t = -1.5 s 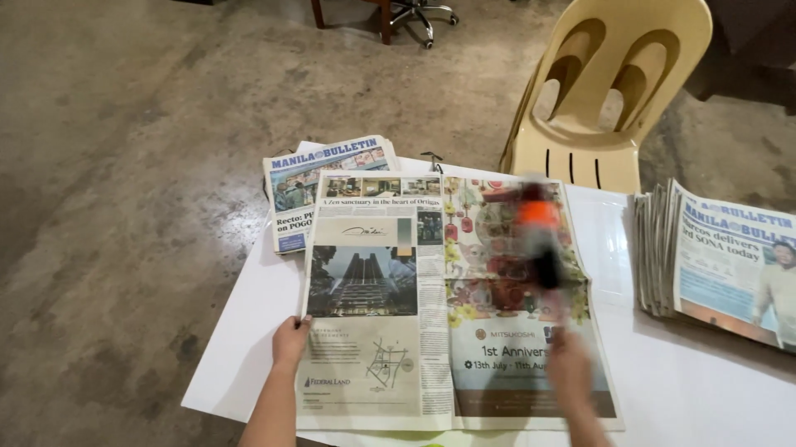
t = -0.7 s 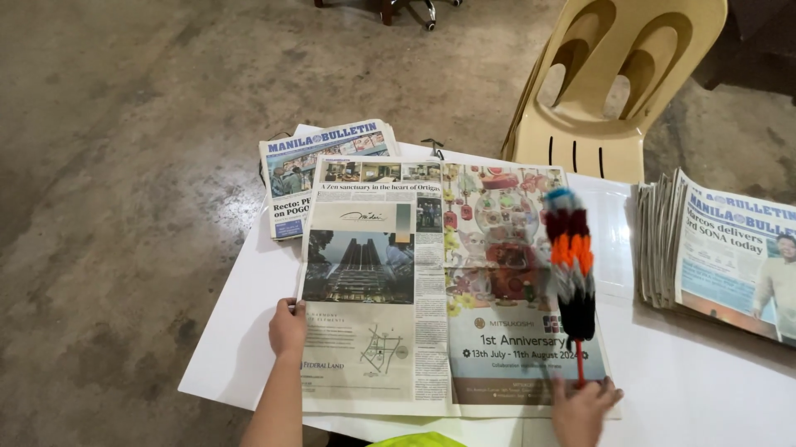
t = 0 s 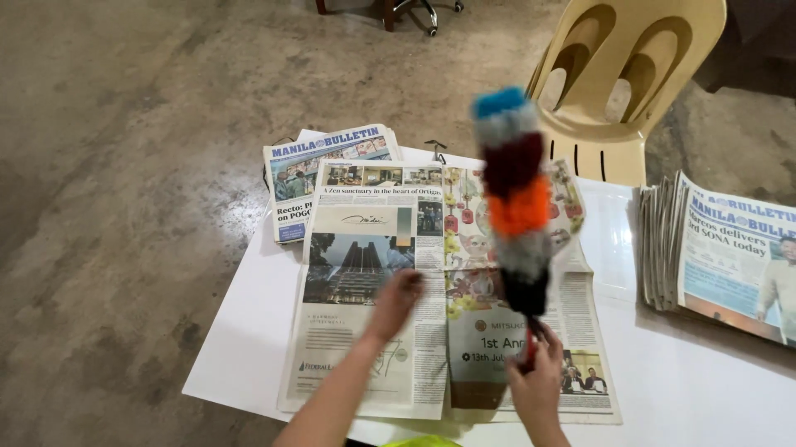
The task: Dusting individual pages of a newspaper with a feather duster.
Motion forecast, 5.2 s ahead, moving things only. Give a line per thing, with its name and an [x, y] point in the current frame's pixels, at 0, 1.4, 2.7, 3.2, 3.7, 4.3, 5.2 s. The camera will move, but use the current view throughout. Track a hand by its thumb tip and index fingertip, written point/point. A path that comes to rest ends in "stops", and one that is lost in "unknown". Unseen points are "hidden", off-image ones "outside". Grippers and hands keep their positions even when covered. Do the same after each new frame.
multicolored feather duster: [520, 223] [638, 207] [516, 211] [573, 234] [577, 293] [582, 252] [505, 222]
open broadsheet newspaper: [445, 286] [470, 290] [446, 283] stops
left hand: [424, 289]/[423, 278] [391, 271]/[391, 264] [302, 310]/[296, 312] [303, 310]/[299, 315] [304, 313]/[297, 321] [303, 310]/[294, 282] [323, 283]/[311, 276]
right hand: [507, 360]/[516, 354] [579, 341]/[586, 361] [515, 311]/[519, 294] [562, 325]/[562, 321] [601, 397]/[613, 377] [546, 367]/[554, 354] [502, 314]/[500, 304]

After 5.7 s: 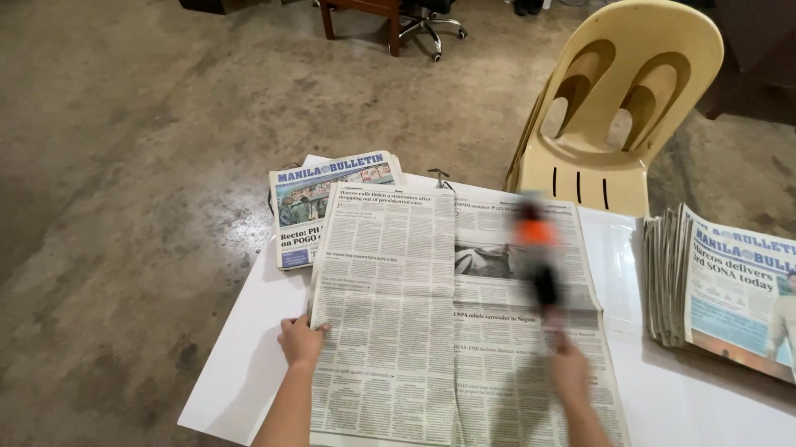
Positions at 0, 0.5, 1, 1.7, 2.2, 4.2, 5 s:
multicolored feather duster: [540, 258] [448, 337] [623, 325] [400, 272] [476, 256] [570, 291] [533, 257]
left hand: [324, 325]/[314, 324] [324, 322]/[313, 325] [387, 336]/[381, 305] [416, 345]/[418, 314] [320, 335]/[313, 338] [428, 360]/[413, 328] [329, 333]/[323, 333]
right hand: [554, 343]/[556, 331] [513, 408]/[505, 409] [570, 399]/[588, 419] [432, 410]/[429, 372] [497, 347]/[484, 337] [544, 406]/[552, 381] [518, 353]/[506, 341]

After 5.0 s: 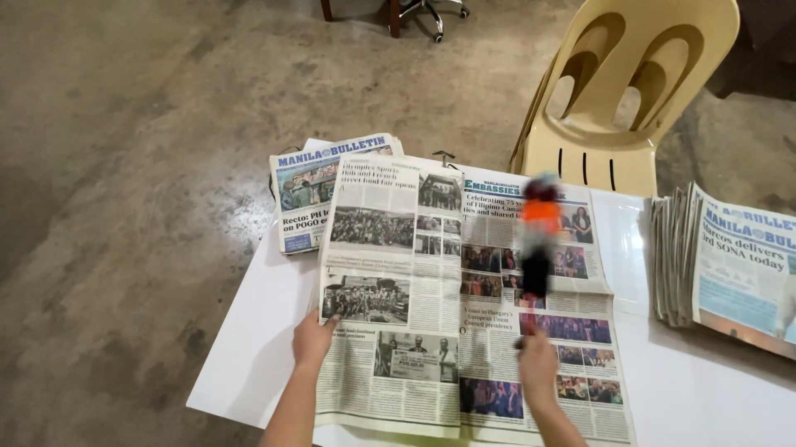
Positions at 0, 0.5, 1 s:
multicolored feather duster: [539, 241] [518, 240] [451, 350]
right hand: [524, 336]/[511, 325] [558, 346]/[559, 336] outside/[536, 440]

